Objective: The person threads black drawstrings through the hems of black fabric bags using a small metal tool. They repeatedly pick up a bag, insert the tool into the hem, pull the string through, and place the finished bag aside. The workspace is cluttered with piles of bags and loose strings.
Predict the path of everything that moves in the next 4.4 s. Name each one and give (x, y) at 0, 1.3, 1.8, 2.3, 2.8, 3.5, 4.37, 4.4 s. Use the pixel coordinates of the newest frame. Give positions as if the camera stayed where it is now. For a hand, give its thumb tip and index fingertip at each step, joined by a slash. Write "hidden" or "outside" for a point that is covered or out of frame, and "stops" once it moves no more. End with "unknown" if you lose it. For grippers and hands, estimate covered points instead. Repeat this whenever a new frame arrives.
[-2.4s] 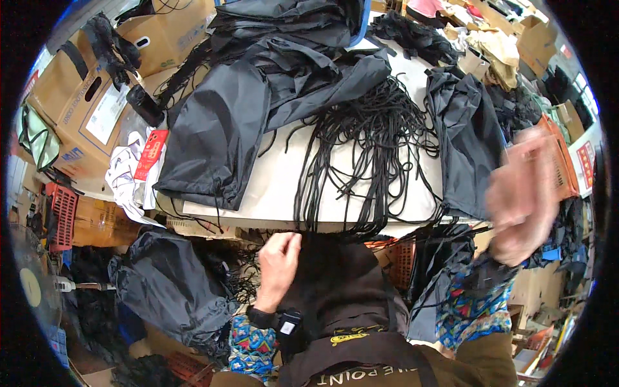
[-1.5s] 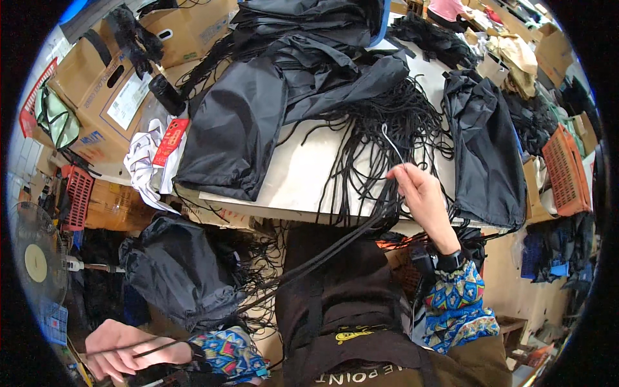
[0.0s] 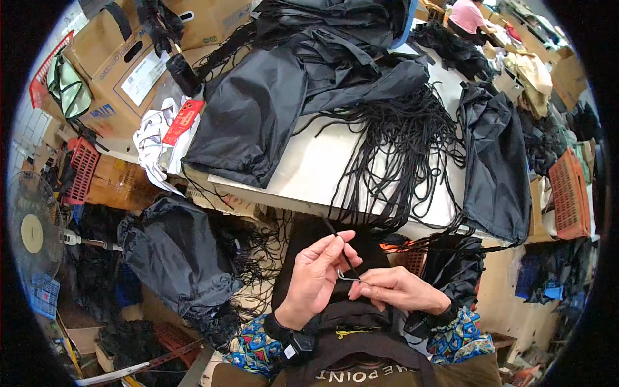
metal wire threading tool: (349, 279) (349, 267) (350, 266) (348, 268) (343, 268) (366, 243) (334, 182) (326, 184)
black drawstring: (342, 252) (334, 262) (336, 260) (335, 263) (329, 266) (370, 248) (330, 179) (323, 177)
black fabric bag: (249, 116) (249, 116) (249, 116) (249, 116) (249, 116) (246, 111) (280, 131) (279, 129)
left hand: (334, 239)/(349, 233) (331, 265)/(331, 258) (330, 264)/(333, 257) (329, 265)/(332, 261) (320, 251)/(326, 253) (282, 173)/(276, 159) (270, 218)/(272, 197) (249, 205)/(248, 183)
right hand: (364, 291)/(355, 297) (362, 280)/(354, 276) (360, 277)/(352, 281) (360, 279)/(351, 278) (362, 282)/(355, 268) (374, 264)/(362, 274) (340, 208)/(342, 200) (327, 203)/(337, 186)

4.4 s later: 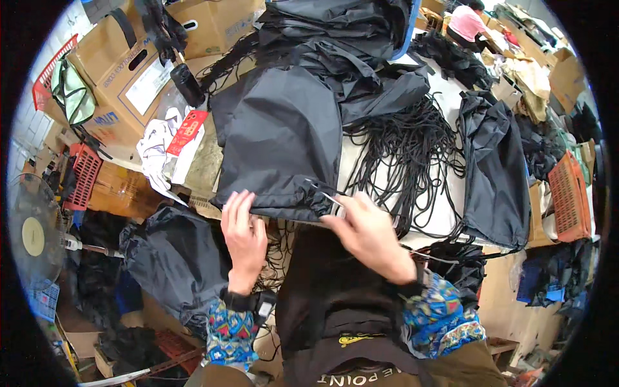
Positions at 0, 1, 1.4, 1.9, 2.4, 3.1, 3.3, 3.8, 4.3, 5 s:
metal wire threading tool: (330, 197) (352, 203) (333, 203) (346, 229) (428, 270) (371, 231) (340, 181) (250, 56) (310, 116) (378, 199)
black drawstring: (327, 191) (333, 202) (335, 206) (349, 227) hidden hidden hidden hidden hidden (400, 242)
black fabric bag: (282, 143) (290, 140) (297, 142) (292, 147) (290, 148) (305, 145) (298, 149) (319, 111) (366, 137) (348, 133)
left hand: (254, 217)/(253, 196) (317, 207)/(321, 213) (315, 208)/(322, 212) (317, 206)/(321, 219) (332, 214)/(333, 225) (349, 223)/(351, 237) (342, 229)/(345, 240) (344, 214)/(341, 210) (292, 208)/(294, 204) (358, 279)/(353, 273)
right hand: (331, 216)/(340, 199) (338, 229)/(349, 214) (333, 228)/(338, 219) (353, 239)/(361, 241) (343, 240)/(348, 236) (379, 233)/(375, 241) (358, 228)/(351, 241) (368, 215)/(365, 202) (513, 201)/(513, 199) (385, 205)/(377, 212)

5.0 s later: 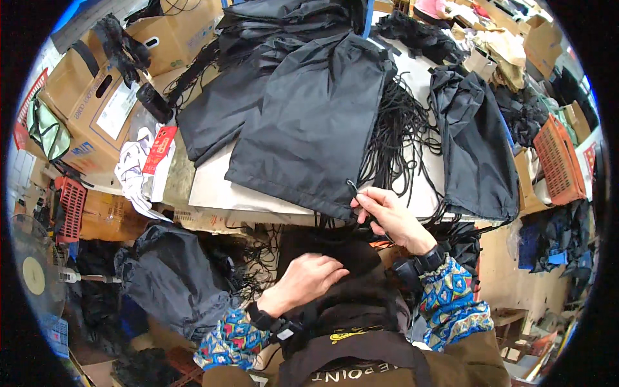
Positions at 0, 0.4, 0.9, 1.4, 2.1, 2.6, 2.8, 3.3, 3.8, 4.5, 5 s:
metal wire threading tool: (354, 189) (336, 190) (342, 230) (328, 220) (368, 251) (296, 93) (354, 109) hidden (538, 189) (410, 204) (533, 231)
black drawstring: (382, 230) (338, 198) (339, 230) (331, 224) (370, 246) (362, 178) (353, 130) (470, 164) (471, 236) (208, 237) (401, 243)
black fabric bag: (314, 126) (308, 129) (308, 130) (292, 120) (314, 139) (365, 133) (374, 131) (372, 146) (274, 109) (327, 153) (474, 164)
left hand: (344, 273)/(338, 267) (325, 220)/(326, 224) (315, 214)/(317, 219) (280, 202)/(281, 213) (245, 184)/(266, 195) (335, 210)/(333, 212) (357, 219)/(352, 217) (284, 197)/(266, 190) (190, 176)/(203, 167) (255, 226)/(248, 218) (418, 228)/(416, 215)
right hand: (361, 194)/(354, 202) (344, 198)/(335, 207) (354, 240)/(350, 227) (372, 240)/(365, 224) (403, 266)/(397, 263) (363, 234)/(358, 229) (372, 142)/(359, 117) unknown

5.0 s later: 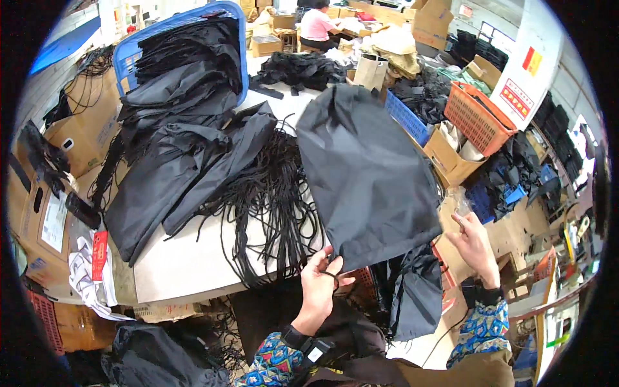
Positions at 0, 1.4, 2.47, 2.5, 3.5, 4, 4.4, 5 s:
metal wire threading tool: (461, 203) (284, 225) hidden hidden hidden (325, 281) (293, 290) (268, 309)
black drawstring: (330, 276) (285, 226) hidden hidden hidden hidden hidden hidden
black fabric bag: (368, 179) (340, 160) (370, 167) (365, 169) (352, 177) stops
black drawstring: hidden hidden hidden hidden (236, 255) (209, 243) (177, 315) (261, 312)
left hand: (339, 257)/(334, 245) (276, 227)/(274, 222) (257, 205)/(253, 199) (266, 207)/(262, 198) (203, 250)/(191, 243) (213, 257)/(208, 257) outside (252, 318)/(253, 316)
right hand: (455, 234)/(454, 217) (303, 242)/(296, 244) (422, 183)/(421, 177) (408, 192)/(406, 177) (333, 236)/(326, 215) (311, 307)/(304, 316) (308, 295)/(296, 300) (286, 314)/(275, 310)

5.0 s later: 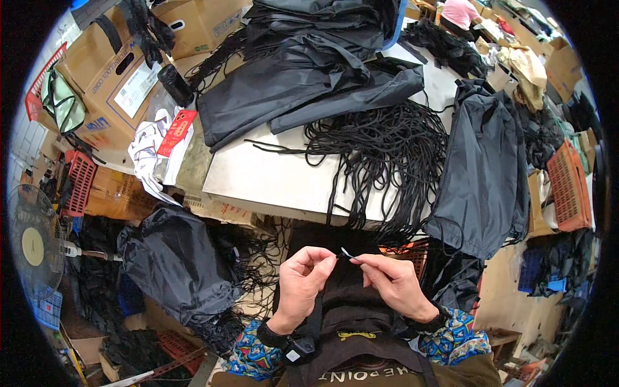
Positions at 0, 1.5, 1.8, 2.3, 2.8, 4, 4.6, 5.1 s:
metal wire threading tool: (349, 255) (377, 253) (363, 256) (342, 202) (351, 231) (346, 224) (354, 230) (351, 238)
black drawstring: (339, 255) (379, 258) (392, 242) (407, 221) (351, 229) (349, 226) hidden hidden
black fabric bag: (350, 100) (350, 100) (308, 113) (351, 147) (322, 143) (286, 131) (308, 141) (317, 147)
left hand: (330, 257)/(330, 256) (269, 131)/(267, 118) (268, 157)/(271, 151) (282, 234)/(283, 231) (339, 236)/(340, 244) (266, 198)/(274, 204) (273, 187)/(295, 209) (257, 182)/(279, 203)
right hand: (364, 268)/(355, 259) (386, 261)/(381, 268) (374, 261)/(366, 263) (348, 210)/(339, 199) (348, 244)/(354, 240) (425, 248)/(419, 238) (360, 233)/(356, 229) (358, 240)/(352, 252)

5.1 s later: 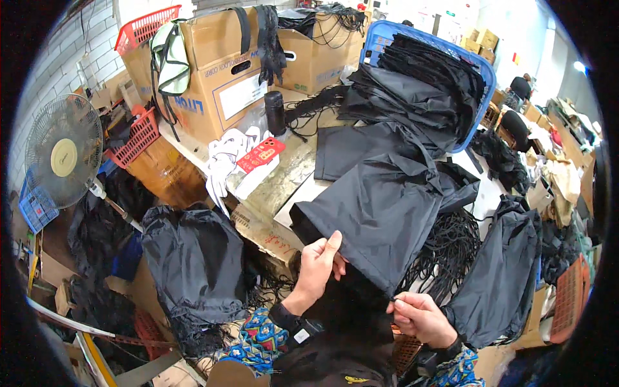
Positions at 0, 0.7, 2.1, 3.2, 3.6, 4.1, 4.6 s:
metal wire threading tool: (393, 300) (409, 296) (384, 307) (368, 292) (505, 231) (533, 364) (411, 289)
black drawstring: hidden hidden hidden (301, 177) (493, 237) (459, 339) (347, 198)
black fabric bag: (377, 221) (382, 224) (379, 221) (384, 197) (424, 200) (397, 209) (402, 234)
left hand: (337, 234)/(345, 256) (346, 244)/(346, 266) (339, 251)/(339, 264) (369, 259)/(366, 244) (383, 272)/(401, 255) (316, 226)/(324, 220) (361, 290)/(365, 275)
right hand: (398, 302)/(389, 311) (413, 298)/(409, 309) (384, 314)/(377, 317) (370, 298)/(365, 297) (498, 254)/(497, 236) unknown

